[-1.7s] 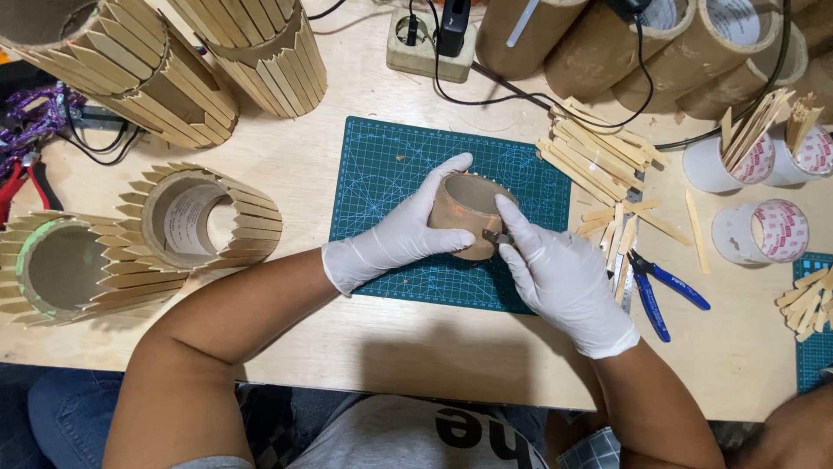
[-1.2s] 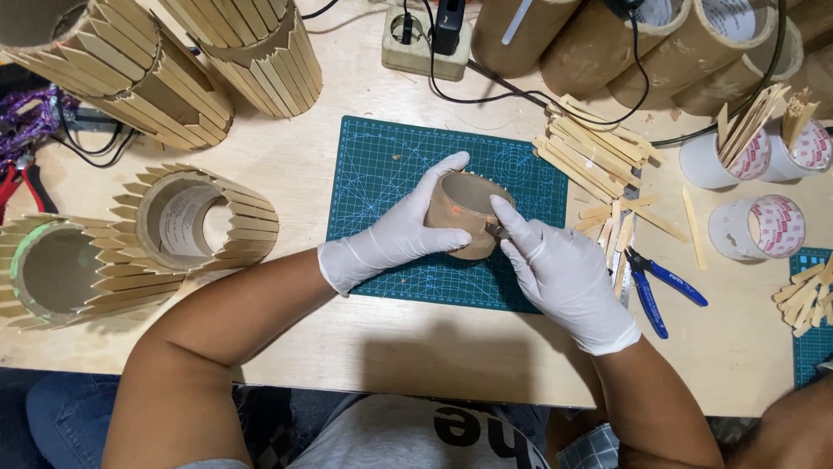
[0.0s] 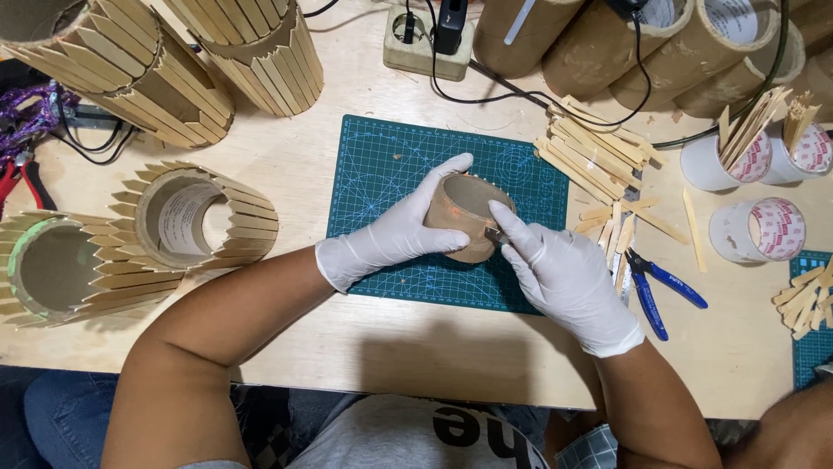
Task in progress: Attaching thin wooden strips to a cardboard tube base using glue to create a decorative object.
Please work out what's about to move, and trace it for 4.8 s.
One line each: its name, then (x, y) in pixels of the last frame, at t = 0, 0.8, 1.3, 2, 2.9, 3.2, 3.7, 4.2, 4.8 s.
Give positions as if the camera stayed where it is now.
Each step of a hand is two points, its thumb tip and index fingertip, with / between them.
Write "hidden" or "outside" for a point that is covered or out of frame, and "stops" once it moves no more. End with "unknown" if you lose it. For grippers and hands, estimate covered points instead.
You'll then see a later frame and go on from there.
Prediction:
yellow utility knife: (504, 240) (507, 253) (510, 245) (503, 259) (506, 262) (505, 261) (507, 253) (506, 254) (508, 261)
left hand: (477, 251)/(471, 164) (441, 215)/(474, 161) (449, 227)/(468, 167) (462, 227)/(467, 165) (466, 234)/(473, 167) (467, 236)/(475, 168) stops
right hand: (511, 249)/(493, 203) (506, 263)/(510, 198) (509, 256)/(513, 190) (497, 270)/(508, 197) (497, 272)/(514, 193) (496, 273)/(513, 192) (501, 262)/(513, 191) (502, 263)/(510, 190) (497, 271)/(518, 188)

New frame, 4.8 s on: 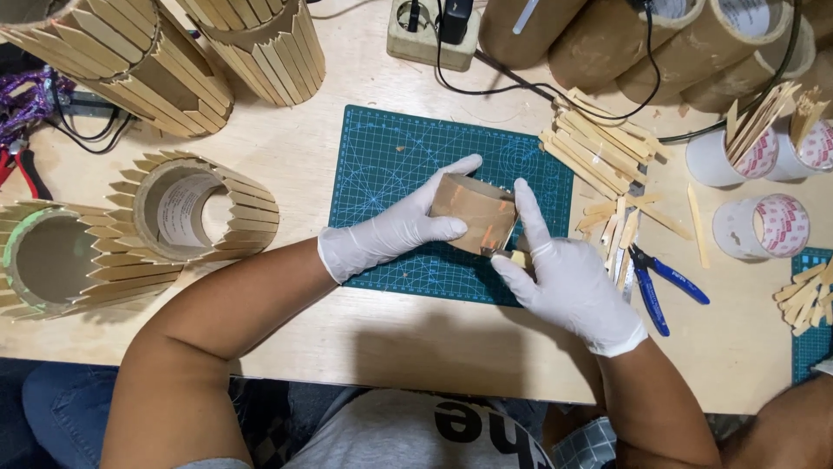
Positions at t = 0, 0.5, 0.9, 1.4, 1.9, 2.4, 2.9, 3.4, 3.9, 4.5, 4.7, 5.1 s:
short cardboard tube with orange marks and wooden strips: (474, 214) (474, 215) (472, 213) (471, 215) (472, 214) (472, 213) (471, 205) stops
yellow utility knife: (513, 257) (514, 252) (515, 251) (515, 248) (514, 240) (514, 248) (583, 225) (526, 238) (517, 239) (517, 234) stops
left hand: (474, 237)/(478, 163) (474, 239)/(480, 164) (474, 236)/(478, 163) (473, 238)/(479, 163) (475, 238)/(477, 162) (472, 235)/(476, 162) (464, 216)/(470, 157) (458, 208)/(466, 152) (459, 208)/(466, 152) (458, 205)/(464, 151) (459, 208)/(466, 152) (462, 213)/(469, 152)
right hand: (501, 267)/(524, 183) (504, 262)/(517, 185) (507, 261)/(517, 186) (509, 258)/(516, 189) (513, 250)/(515, 184) (505, 257)/(526, 182) (582, 221)/(574, 170) (526, 248)/(532, 232) (516, 251)/(533, 238) (518, 245)/(534, 233) stops

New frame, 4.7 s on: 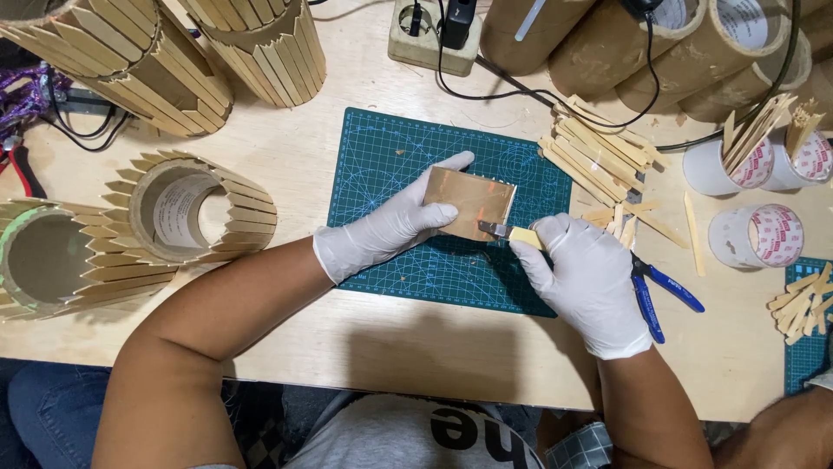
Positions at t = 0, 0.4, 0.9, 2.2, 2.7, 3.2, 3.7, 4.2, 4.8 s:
left hand: (459, 212)/(466, 156) (462, 217)/(469, 156) (462, 213)/(469, 155) (465, 219)/(474, 156) (466, 223)/(477, 157) (469, 228)/(477, 159) (465, 223)/(475, 157) (466, 224)/(476, 159) (468, 233)/(478, 163)
right hand: (517, 248)/(534, 238) (516, 249)/(534, 239) (515, 245)/(533, 240) (512, 256)/(537, 249) (507, 260)/(537, 252) (513, 255)/(541, 246) (513, 250)/(540, 245) (506, 261)/(537, 251) (508, 255)/(539, 248)

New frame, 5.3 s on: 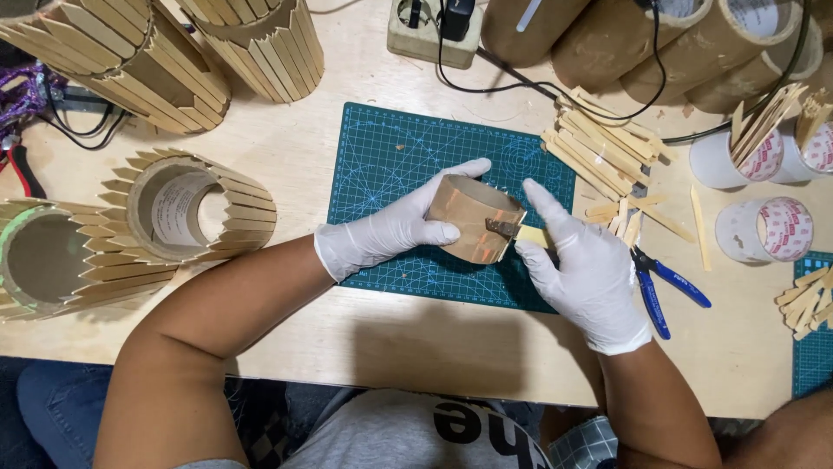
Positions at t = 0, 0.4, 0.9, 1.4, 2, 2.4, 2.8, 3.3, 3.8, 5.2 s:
yellow utility knife: (526, 233) (527, 234) (529, 239) (525, 232) (530, 240) (528, 223) (522, 249) (521, 250) (526, 249) (515, 238)
right hand: (525, 243)/(531, 187) (533, 247)/(520, 200) (535, 253)/(518, 204) (531, 245)/(517, 199) (534, 252)/(524, 204) (537, 238)/(523, 194) (520, 262)/(518, 194) (517, 263)/(515, 190) (534, 249)/(523, 248) (523, 240)/(523, 241)

